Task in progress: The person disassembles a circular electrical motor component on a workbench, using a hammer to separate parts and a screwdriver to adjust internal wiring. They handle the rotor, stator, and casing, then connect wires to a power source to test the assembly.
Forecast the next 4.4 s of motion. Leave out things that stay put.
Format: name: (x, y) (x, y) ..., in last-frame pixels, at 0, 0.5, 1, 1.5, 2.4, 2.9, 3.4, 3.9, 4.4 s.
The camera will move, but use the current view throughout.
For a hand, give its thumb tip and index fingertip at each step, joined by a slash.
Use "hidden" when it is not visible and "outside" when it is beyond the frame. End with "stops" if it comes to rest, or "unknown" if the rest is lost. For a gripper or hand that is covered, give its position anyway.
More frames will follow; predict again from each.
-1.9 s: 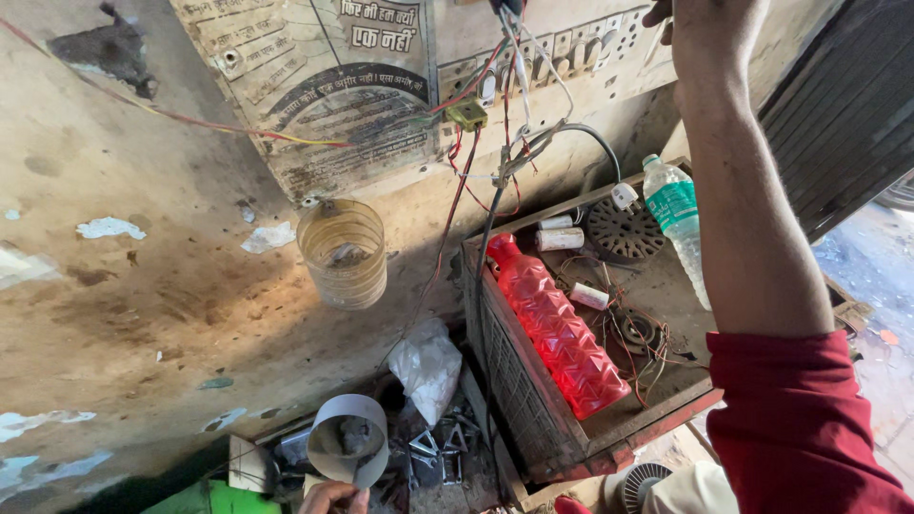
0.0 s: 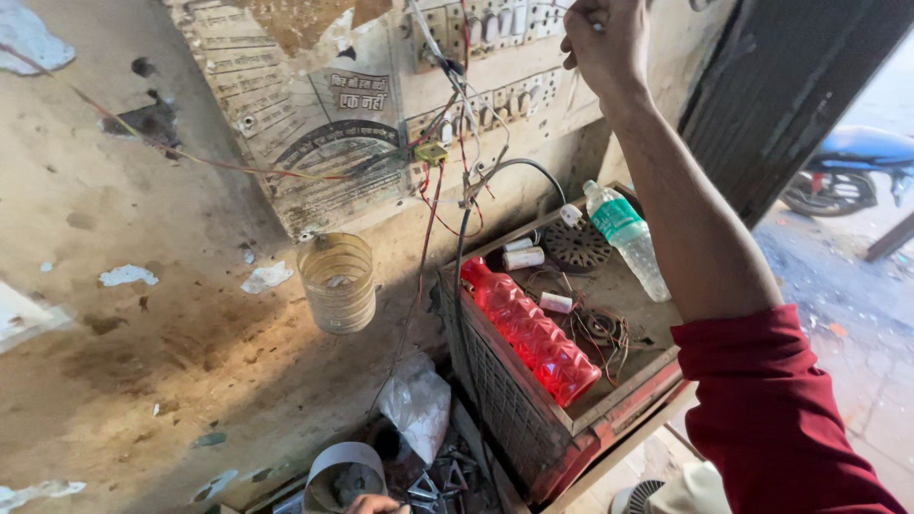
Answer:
left hand: (401, 490)/(392, 497) outside outside unknown
right hand: (577, 17)/(574, 18) outside outside outside outside outside outside outside outside

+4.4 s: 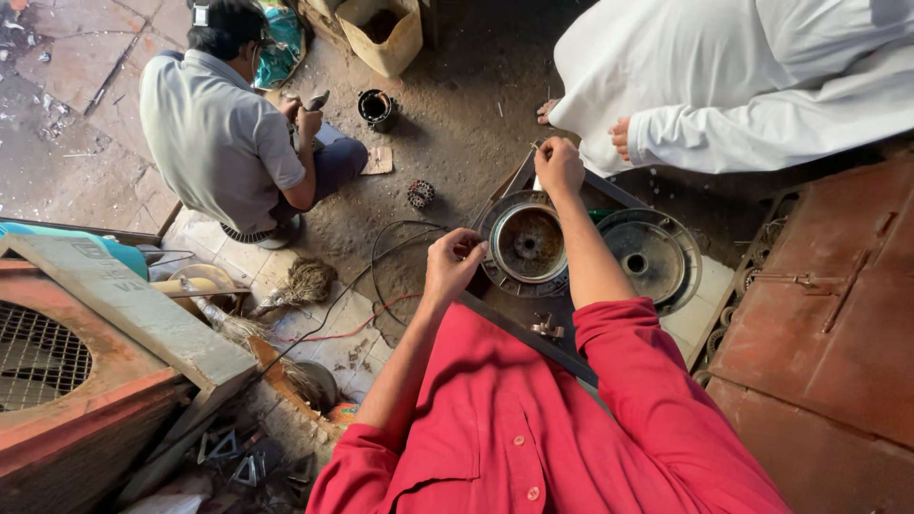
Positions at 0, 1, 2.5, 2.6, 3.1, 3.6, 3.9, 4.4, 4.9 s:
white cylindrical capacitor with wires: (540, 181) (523, 183) (573, 119) (585, 116) (604, 123) hidden hidden hidden hidden
dark round motor cover: (641, 261) (641, 261) (641, 261) (641, 261) (641, 261) (645, 263) (645, 289) (427, 299) (422, 311)
left hand: (484, 244)/(478, 240) (518, 152)/(519, 157) (564, 87)/(562, 85) (575, 91)/(573, 89) (598, 93)/(598, 92) (508, 217)/(503, 186) (501, 285)/(494, 263) (381, 305)/(399, 289) (372, 324)/(388, 306)
right hand: (540, 149)/(545, 151) (538, 159)/(537, 159) (618, 298)/(619, 289) (616, 337)/(618, 329) (615, 357)/(617, 350) (645, 294)/(665, 290) (648, 323)/(657, 308) (627, 264)/(633, 252) (637, 236)/(634, 232)

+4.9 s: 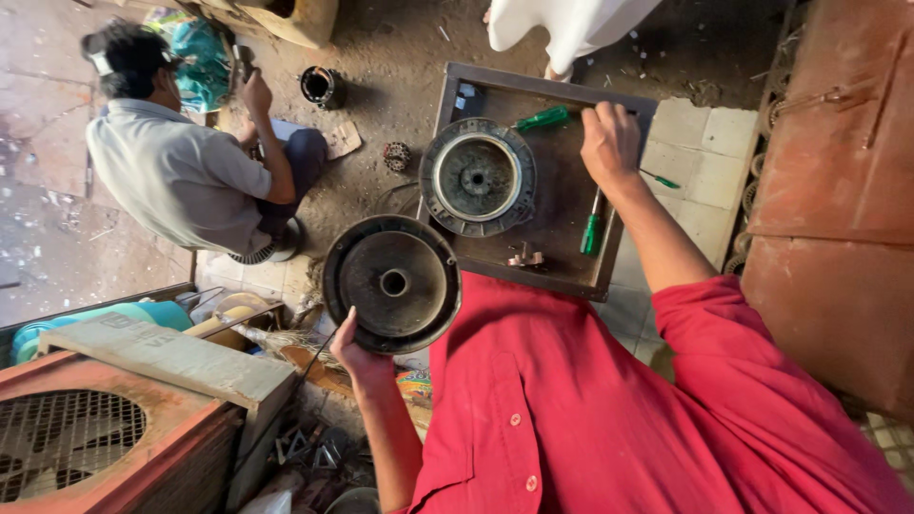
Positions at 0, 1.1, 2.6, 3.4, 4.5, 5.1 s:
dark round motor cover: (393, 283) (422, 244) (377, 258) (347, 280) (350, 270) (359, 261)
motor casing with silver rim: (477, 177) (477, 177) (477, 177) (473, 172) (494, 234) (493, 194)
small metal switch bracket: (526, 257) (526, 257) (526, 257) (526, 257) (526, 257) (559, 214)
left hand: (349, 310)/(361, 288) (388, 266)/(391, 247) (344, 287)/(344, 268) (317, 314)/(316, 293) (312, 306)/(322, 280) (315, 297)/(329, 269)
right hand: (593, 124)/(590, 121) (517, 189)/(514, 178) (495, 245)/(495, 239) (492, 224)/(490, 205) (516, 272)/(522, 252) (497, 257)/(498, 227)

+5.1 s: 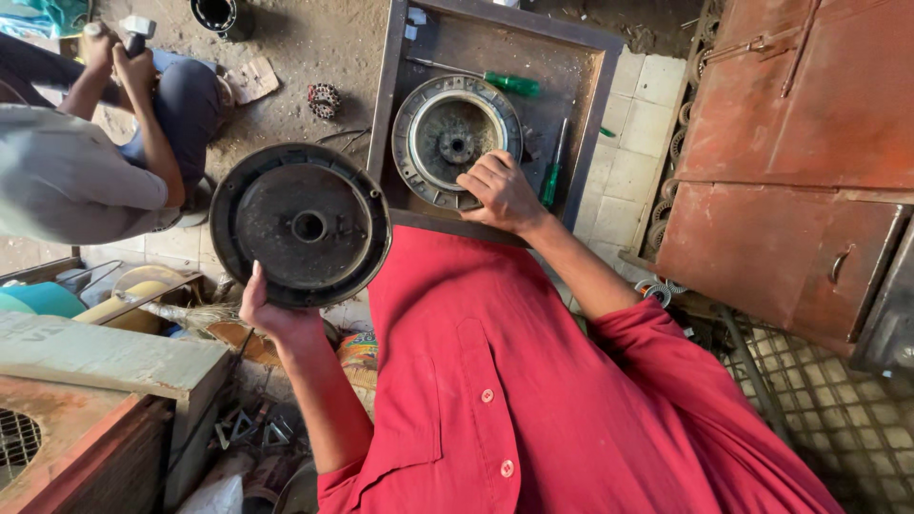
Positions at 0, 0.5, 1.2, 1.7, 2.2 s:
dark round motor cover: (301, 226) (325, 223) (393, 206) (401, 213) (358, 226)
small metal switch bracket: (534, 136) (548, 125) (414, 211) (420, 191) (373, 200)
left hand: (251, 270)/(264, 236) (277, 263)/(285, 236) (343, 239)/(342, 216) (350, 243)/(354, 222) (308, 264)/(309, 240)
right hand: (458, 214)/(459, 180) (547, 147)/(554, 133) (441, 222)/(441, 218) (431, 195)/(435, 187) (517, 151)/(537, 128)

